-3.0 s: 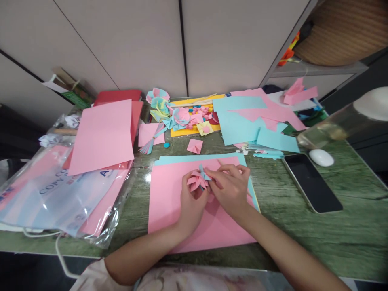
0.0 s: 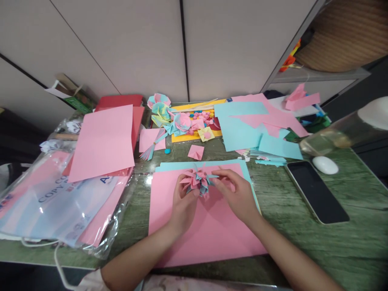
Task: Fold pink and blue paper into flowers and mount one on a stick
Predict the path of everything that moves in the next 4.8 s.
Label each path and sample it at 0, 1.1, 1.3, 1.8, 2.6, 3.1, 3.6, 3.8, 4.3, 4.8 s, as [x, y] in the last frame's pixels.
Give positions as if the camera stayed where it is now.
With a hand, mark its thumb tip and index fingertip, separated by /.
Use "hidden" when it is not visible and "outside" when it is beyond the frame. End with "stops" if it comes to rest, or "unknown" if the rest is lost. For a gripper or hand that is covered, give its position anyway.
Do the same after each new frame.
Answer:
pink and blue folded paper flower: [199, 181] [198, 188] [200, 188] [203, 192] [202, 187] [203, 187] [205, 190] [207, 196] [205, 200] [205, 201]
left hand: [201, 189]/[195, 177] [196, 191]/[201, 182] [198, 195]/[204, 187] [199, 195]/[204, 195] [198, 202]/[204, 206] [198, 202]/[204, 207] [202, 198]/[205, 199] [204, 197]/[206, 193] [204, 194]/[203, 192] [203, 193]/[203, 192]
right hand: [216, 179]/[213, 174] [214, 191]/[208, 187] [214, 194]/[208, 193] [216, 200]/[211, 202] [225, 209]/[211, 210] [219, 200]/[210, 204] [214, 196]/[215, 199] [214, 194]/[214, 198] [209, 195]/[214, 197] [209, 195]/[214, 198]

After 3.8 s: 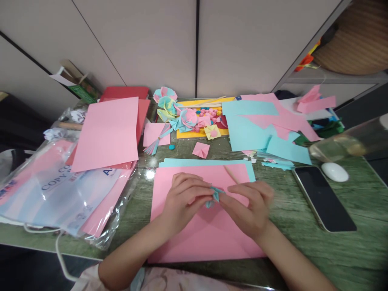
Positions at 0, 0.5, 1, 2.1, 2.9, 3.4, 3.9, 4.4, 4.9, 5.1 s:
pink and blue folded paper flower: [213, 196] [211, 200] [211, 201] [212, 194] [211, 199] [211, 208] [207, 204] [208, 202] [206, 176] [206, 171]
left hand: [210, 197]/[213, 192] [210, 194]/[210, 191] [209, 193]/[209, 191] [208, 194]/[210, 194] [212, 199]/[208, 198] [211, 201]/[204, 203] [209, 199]/[206, 197] [211, 193]/[206, 190] [214, 165]/[207, 162] [211, 160]/[205, 158]
right hand: [221, 194]/[221, 199] [216, 195]/[220, 197] [216, 195]/[221, 198] [220, 198]/[217, 202] [218, 200]/[215, 202] [214, 202]/[215, 201] [214, 198]/[214, 202] [216, 191]/[213, 192] [211, 163]/[212, 164] [212, 159]/[211, 159]

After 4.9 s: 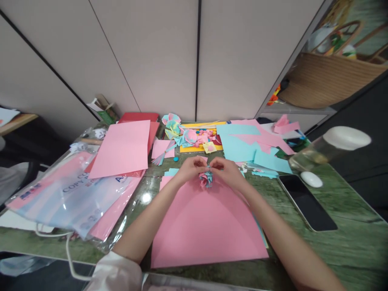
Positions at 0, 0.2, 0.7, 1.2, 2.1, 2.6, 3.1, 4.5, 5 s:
pink and blue folded paper flower: [206, 179] [205, 175] [206, 172] [204, 170] [207, 177] [210, 182] [211, 179] [214, 178] [214, 177]
left hand: [212, 169]/[206, 168] [210, 165]/[205, 165] [207, 166]/[205, 165] [204, 167]/[205, 165] [210, 182]/[209, 170] [214, 191]/[213, 179] [211, 184]/[212, 173] unknown

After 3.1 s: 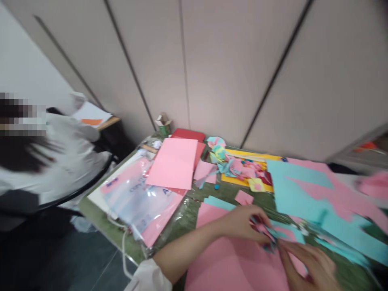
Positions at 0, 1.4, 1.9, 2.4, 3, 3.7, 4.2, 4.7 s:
pink and blue folded paper flower: [268, 236] [269, 234] [268, 230] [268, 230] [272, 233] [284, 236] stops
white and green paper flower on a stick: [157, 145] [157, 145] hidden hidden [237, 165] [257, 209] [259, 213] [256, 214]
loose pink paper sheet: [173, 162] [173, 162] [173, 162] [178, 166] [184, 169] stops
right hand: [280, 249]/[280, 245] [287, 243]/[289, 244] [284, 239]/[285, 240] [285, 240]/[285, 241] [291, 244]/[291, 245] [297, 253]/[301, 252] stops

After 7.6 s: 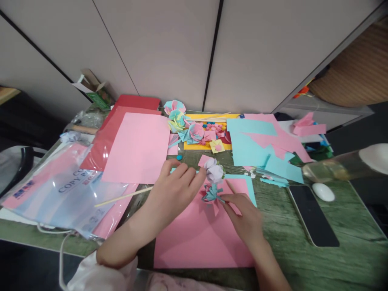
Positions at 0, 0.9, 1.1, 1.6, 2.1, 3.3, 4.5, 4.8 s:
pink and blue folded paper flower: [212, 196] [216, 202] [216, 204] [216, 207] hidden hidden [240, 258] [238, 259]
white and green paper flower on a stick: [213, 171] [221, 188] [221, 188] [220, 194] [220, 197] [225, 199] [222, 208] [222, 208]
left hand: [193, 176]/[203, 171] [199, 183]/[204, 181] [198, 183]/[204, 182] [197, 188]/[204, 185] [198, 192]/[206, 186] [199, 197]/[209, 189] [199, 214]/[207, 203] [199, 215]/[209, 201]
right hand: [224, 202]/[220, 200] [225, 202]/[223, 202] [224, 202]/[223, 202] [225, 202]/[223, 201] [226, 201]/[223, 202] [228, 203]/[224, 203] [251, 256]/[247, 260] [248, 255]/[246, 264]

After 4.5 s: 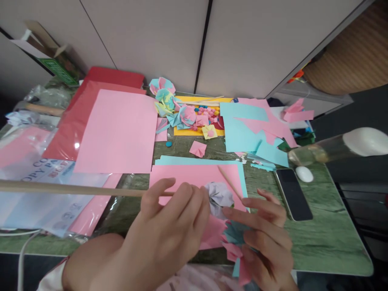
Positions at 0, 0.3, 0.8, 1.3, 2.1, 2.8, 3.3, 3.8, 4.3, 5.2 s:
pink and blue folded paper flower: [236, 247] [235, 248] [231, 248] [231, 247] [233, 247] [235, 246] [235, 246] [236, 200] [251, 188] [232, 181]
white and green paper flower on a stick: [219, 199] [220, 199] [218, 201] [219, 201] [222, 205] [224, 208] [225, 209] [210, 183] [228, 192] [211, 171]
left hand: [193, 208]/[202, 193] [194, 210]/[204, 191] [192, 212]/[203, 191] [192, 211]/[201, 192] [195, 219]/[206, 199] [196, 227]/[207, 205] [195, 232]/[207, 210] [182, 176]/[190, 180] [196, 171]/[208, 185] [180, 173]/[190, 177]
right hand: [248, 244]/[244, 249] [246, 244]/[243, 253] [243, 246]/[241, 254] [247, 244]/[240, 253] [249, 240]/[245, 249] [250, 238]/[247, 244] [249, 235]/[248, 242] [249, 195]/[250, 198] [261, 179]/[261, 182] [248, 175]/[241, 177]

